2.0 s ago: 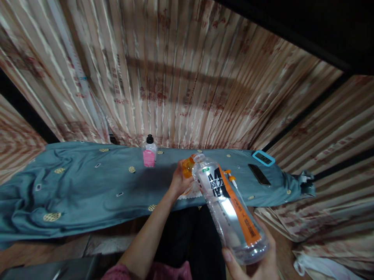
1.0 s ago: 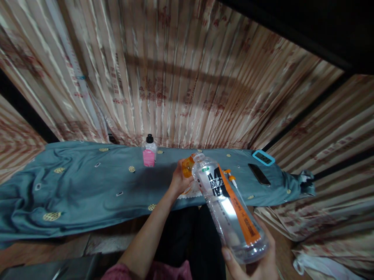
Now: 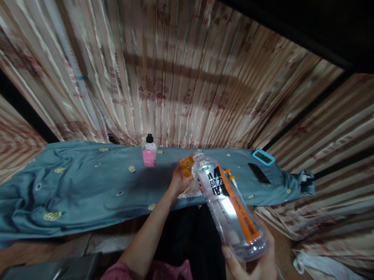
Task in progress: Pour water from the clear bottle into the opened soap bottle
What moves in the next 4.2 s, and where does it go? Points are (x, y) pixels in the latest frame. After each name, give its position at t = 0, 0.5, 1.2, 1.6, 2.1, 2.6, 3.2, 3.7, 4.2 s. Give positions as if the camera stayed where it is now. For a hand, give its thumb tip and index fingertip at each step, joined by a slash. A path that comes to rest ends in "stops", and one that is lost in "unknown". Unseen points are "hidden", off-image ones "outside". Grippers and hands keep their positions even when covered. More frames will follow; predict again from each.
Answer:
clear plastic water bottle with orange label: (229, 208) (229, 207) (229, 207) (229, 207) (226, 206) (222, 205) stops
right hand: (228, 238)/(254, 219) (228, 237)/(254, 218) (227, 236)/(254, 218) (228, 238)/(255, 219) (227, 236)/(252, 216) (224, 240)/(249, 214) (223, 236)/(246, 215) stops

